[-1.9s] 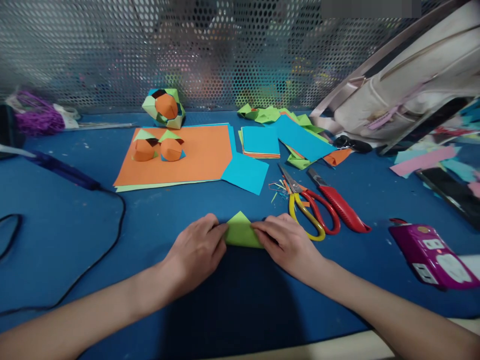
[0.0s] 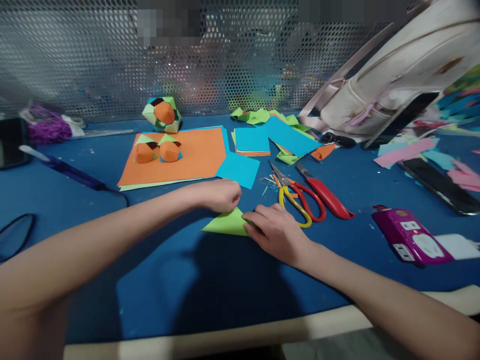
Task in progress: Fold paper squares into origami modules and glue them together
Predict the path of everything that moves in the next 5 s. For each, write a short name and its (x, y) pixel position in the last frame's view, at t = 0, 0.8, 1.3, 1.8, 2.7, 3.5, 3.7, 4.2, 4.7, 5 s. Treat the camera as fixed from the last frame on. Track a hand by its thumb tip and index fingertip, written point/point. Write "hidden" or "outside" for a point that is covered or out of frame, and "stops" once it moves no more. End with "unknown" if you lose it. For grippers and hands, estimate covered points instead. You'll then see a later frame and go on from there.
light green folded paper square: (233, 224) (237, 224) (236, 209) (235, 209) (212, 210) (209, 216) (210, 218) (206, 219) stops
left hand: (229, 206)/(230, 212) (227, 210)/(233, 214) (225, 192)/(228, 194) (202, 246)/(218, 245) (199, 201)/(203, 206) (201, 202)/(199, 203) (200, 204)/(199, 206) (198, 205)/(201, 209) (199, 205)/(204, 207) (162, 168)/(153, 145)
right hand: (246, 223)/(244, 222) (254, 213)/(249, 211) (257, 218)/(253, 202) (245, 178)/(240, 181) (204, 190)/(205, 191) (197, 197)/(200, 202) (198, 202)/(201, 206) (199, 199)/(204, 202) (201, 201)/(207, 207) (200, 201)/(207, 208)

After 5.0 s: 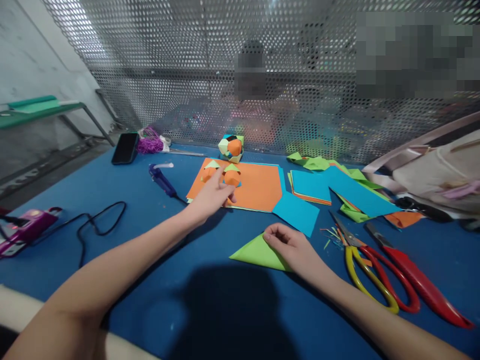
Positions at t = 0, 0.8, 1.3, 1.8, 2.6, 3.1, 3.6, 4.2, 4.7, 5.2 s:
left hand: (236, 193)/(228, 171) (243, 207)/(235, 183) (243, 209)/(237, 184) (248, 228)/(254, 218) (249, 238)/(256, 231) (249, 239)/(257, 231) (249, 238)/(256, 230) (243, 174)/(244, 168) (220, 128)/(224, 135) (224, 130)/(229, 137)

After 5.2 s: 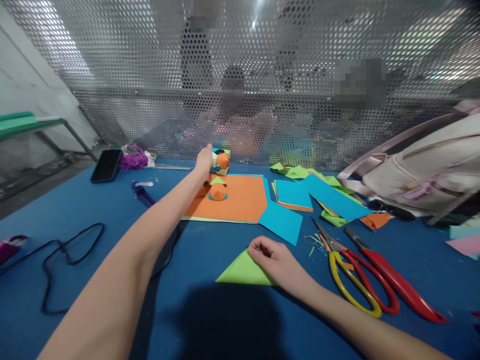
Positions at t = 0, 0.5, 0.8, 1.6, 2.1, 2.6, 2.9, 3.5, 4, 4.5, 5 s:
light green folded paper square: (247, 271) (249, 269) (249, 268) (249, 273) (248, 270) (248, 273) (248, 272) (257, 256) (260, 253) stops
left hand: (209, 144)/(215, 151) (221, 162)/(224, 161) (245, 234)/(247, 235) (245, 252)/(242, 259) (245, 252)/(243, 259) (245, 255)/(242, 263) (244, 256)/(243, 264) (245, 248)/(244, 255) (247, 255)/(239, 266) (245, 252)/(242, 267) (242, 248)/(241, 263)
right hand: (250, 249)/(252, 257) (251, 248)/(253, 255) (252, 246)/(253, 252) (251, 253)/(252, 259) (251, 253)/(251, 260) (251, 253)/(250, 258) (252, 251)/(252, 260) (265, 238)/(264, 244) (267, 235)/(267, 241) stops

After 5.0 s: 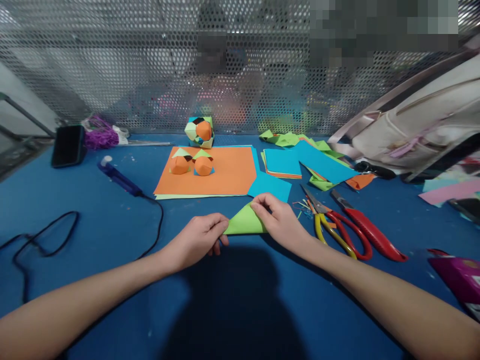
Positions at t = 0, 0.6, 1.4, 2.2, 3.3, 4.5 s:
light green folded paper square: (247, 222) (234, 248) (233, 249) (239, 238) (250, 252) (260, 252)
left hand: (229, 221)/(229, 235) (239, 230)/(236, 233) (237, 231)/(224, 232) unknown
right hand: (253, 203)/(254, 210) (241, 223)/(241, 229) (241, 229)/(242, 232) (244, 217)/(242, 222) (283, 242)/(285, 245) (277, 233)/(277, 245)

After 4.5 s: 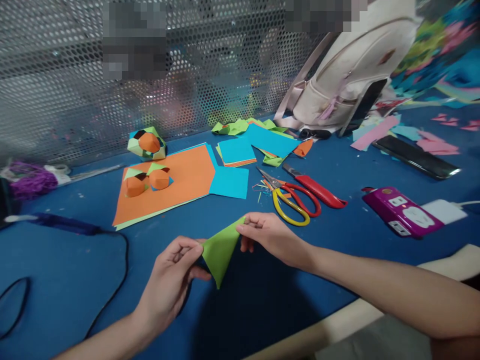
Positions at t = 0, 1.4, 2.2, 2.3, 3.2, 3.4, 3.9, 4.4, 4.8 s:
light green folded paper square: (221, 249) (227, 241) (219, 245) (219, 252) (227, 256) (227, 257) (223, 255) (226, 255) (228, 253)
right hand: (234, 226)/(238, 236) (231, 262)/(228, 264) (244, 210)/(241, 204) (232, 226)/(228, 218) (226, 231)/(232, 243) (225, 233)/(230, 244) (222, 234)/(217, 234) (235, 290)/(224, 275) (245, 299)/(231, 282)

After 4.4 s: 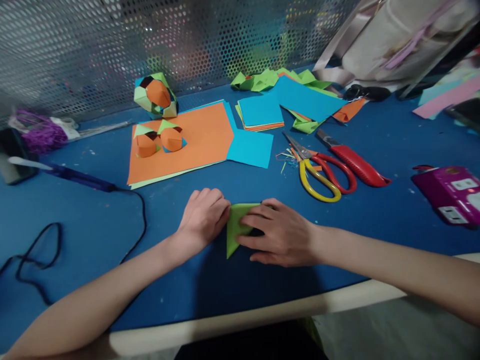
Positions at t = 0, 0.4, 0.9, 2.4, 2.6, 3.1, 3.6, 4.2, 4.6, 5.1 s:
light green folded paper square: (241, 222) (243, 221) (241, 222) (241, 198) (238, 193) (240, 201) (241, 211) (247, 227) (251, 231) (237, 211)
left hand: (230, 206)/(226, 212) (230, 206)/(225, 214) (229, 206)/(226, 212) (212, 196)/(215, 203) (213, 197)/(214, 202) (226, 215)/(223, 220) (238, 221)/(239, 223) (249, 239)/(241, 242) (253, 243)/(245, 246) (239, 225)/(235, 231)
right hand: (250, 254)/(238, 240) (259, 264)/(245, 247) (242, 296)/(228, 238) (274, 208)/(280, 169) (239, 209)/(241, 191) (243, 196)/(255, 205) (244, 202)/(252, 210) (232, 192)/(247, 207) (234, 185)/(239, 200) (236, 192)/(251, 209)

